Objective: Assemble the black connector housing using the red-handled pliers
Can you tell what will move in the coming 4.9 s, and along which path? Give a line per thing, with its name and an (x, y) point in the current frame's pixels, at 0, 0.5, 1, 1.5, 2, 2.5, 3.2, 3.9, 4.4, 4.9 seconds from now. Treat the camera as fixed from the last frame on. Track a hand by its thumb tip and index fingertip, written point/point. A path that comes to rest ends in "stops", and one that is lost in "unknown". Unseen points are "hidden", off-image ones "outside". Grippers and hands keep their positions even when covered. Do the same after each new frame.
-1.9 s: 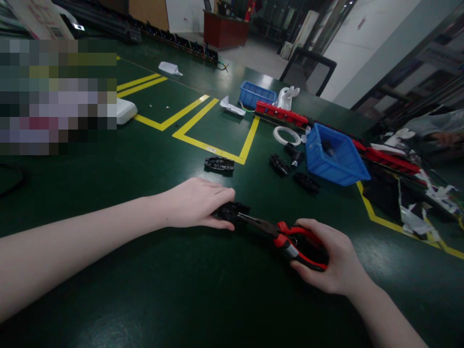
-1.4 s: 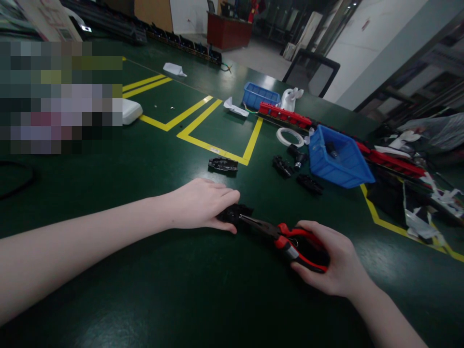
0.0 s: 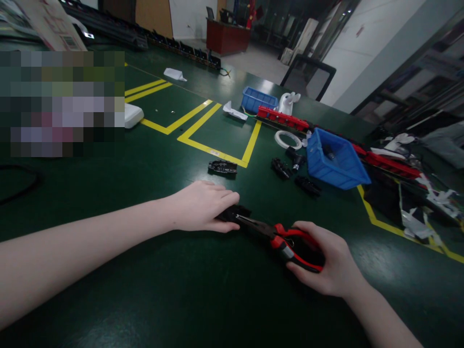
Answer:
red-handled needle-nose pliers: (279, 238) (277, 239) (282, 238) (277, 239) (288, 232) (286, 237) (288, 235) (287, 238) (289, 245) (289, 249)
left hand: (237, 227)/(229, 210) (237, 233)/(228, 211) (239, 227)/(227, 211) (237, 228)/(229, 210) (238, 231)/(238, 204) (242, 217)/(241, 215) (240, 213)/(252, 207) unknown
right hand: (291, 259)/(291, 227) (288, 261)/(289, 227) (294, 260)/(291, 228) (289, 260)/(289, 228) (295, 255)/(295, 226) (295, 260)/(293, 228) (294, 257)/(295, 227) (295, 262)/(296, 231) (299, 269)/(299, 236) (301, 275)/(299, 239)

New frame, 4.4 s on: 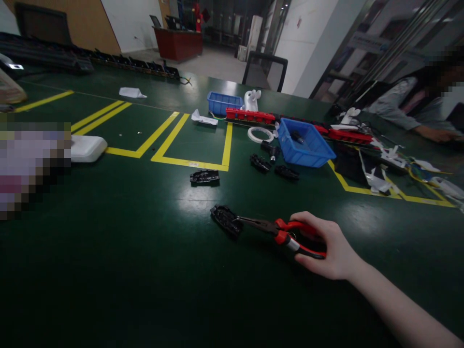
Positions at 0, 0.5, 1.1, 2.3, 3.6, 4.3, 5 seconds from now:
red-handled needle-nose pliers: (282, 232) (283, 235) (286, 239) (279, 240) (278, 242) (271, 240) (272, 238)
right hand: (295, 251)/(289, 222) (298, 256)/(289, 224) (301, 258)/(291, 222) (294, 256)/(286, 224) (295, 258)/(284, 224) (287, 258)/(277, 223) (288, 257)/(278, 224)

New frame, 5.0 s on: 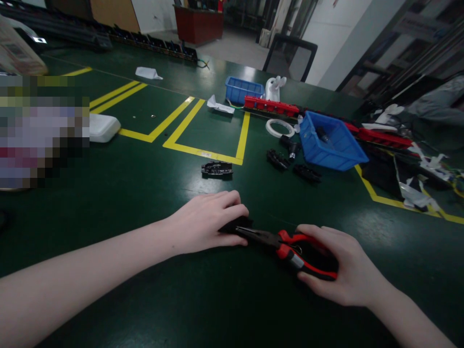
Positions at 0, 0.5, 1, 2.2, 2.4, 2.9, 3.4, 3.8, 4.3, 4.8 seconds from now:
red-handled needle-nose pliers: (285, 245) (282, 245) (283, 245) (298, 248) (294, 247) (296, 246) (297, 246) (295, 244) stops
black connector housing: (235, 225) (225, 225) stops
left hand: (244, 241)/(244, 220) (230, 250)/(247, 208) (225, 235)/(241, 219) (225, 239)/(244, 217) (226, 240)/(245, 216) (227, 238)/(244, 217) stops
right hand: (302, 268)/(294, 230) (300, 268)/(294, 231) (300, 267)/(293, 229) (315, 268)/(304, 229) (312, 268)/(300, 230) (314, 266)/(302, 229) (314, 265)/(303, 228) (311, 263)/(301, 229) (309, 267)/(300, 228) (308, 266)/(300, 228)

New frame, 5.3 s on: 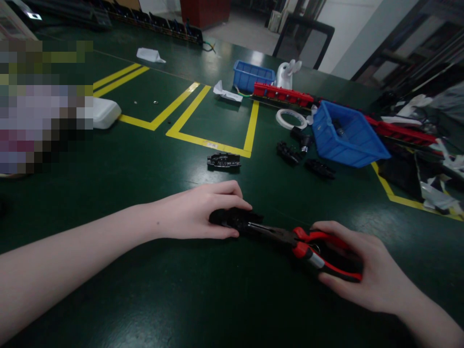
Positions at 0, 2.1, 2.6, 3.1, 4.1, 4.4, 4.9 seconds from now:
red-handled needle-nose pliers: (301, 244) (306, 207) (300, 197) (304, 199) (307, 207) (304, 214) (297, 218)
black connector housing: (236, 219) (243, 218) (243, 218) (243, 218) (247, 207) (241, 214) (242, 217)
left hand: (236, 232)/(254, 212) outside unknown
right hand: (318, 269)/(311, 227) (311, 225)/(312, 196) (290, 203)/(303, 193) (296, 203)/(304, 186) (313, 196)/(300, 202) (312, 201)/(296, 205) (305, 205)/(292, 210)

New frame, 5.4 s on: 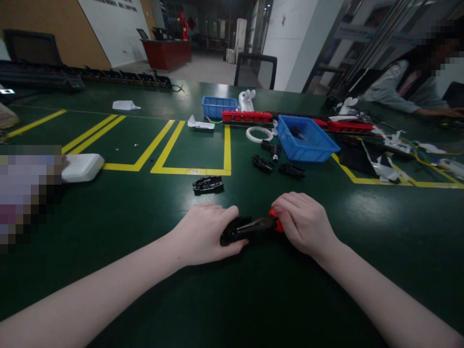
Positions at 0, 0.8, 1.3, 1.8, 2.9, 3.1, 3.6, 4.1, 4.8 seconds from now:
red-handled needle-nose pliers: (276, 219) (278, 221) (278, 219) (277, 223) (282, 215) (283, 210) (280, 209) (285, 209) (283, 224)
right hand: (275, 207)/(273, 216) (278, 207)/(277, 217) (277, 208)/(275, 215) (271, 213)/(278, 221) (280, 205)/(278, 211) (283, 198)/(281, 205) (276, 200)/(281, 204) (276, 217)/(282, 195) (279, 233)/(281, 208)

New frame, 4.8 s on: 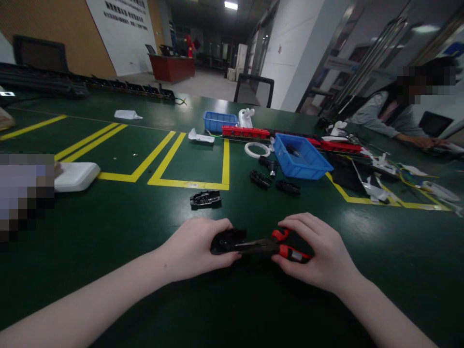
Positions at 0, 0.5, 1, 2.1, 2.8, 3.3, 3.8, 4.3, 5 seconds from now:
left hand: (239, 255)/(232, 244) (239, 256)/(232, 246) (240, 258)/(230, 246) (243, 263)/(228, 249) (244, 262)/(229, 249) (243, 264)/(229, 251) (243, 263)/(229, 249) stops
right hand: (277, 254)/(278, 227) (274, 254)/(280, 234) (280, 238)/(277, 237) (283, 237)/(276, 241) (284, 237)/(278, 242) (281, 237)/(275, 243) (284, 237)/(278, 242) (283, 237)/(277, 234) (287, 236)/(280, 231)

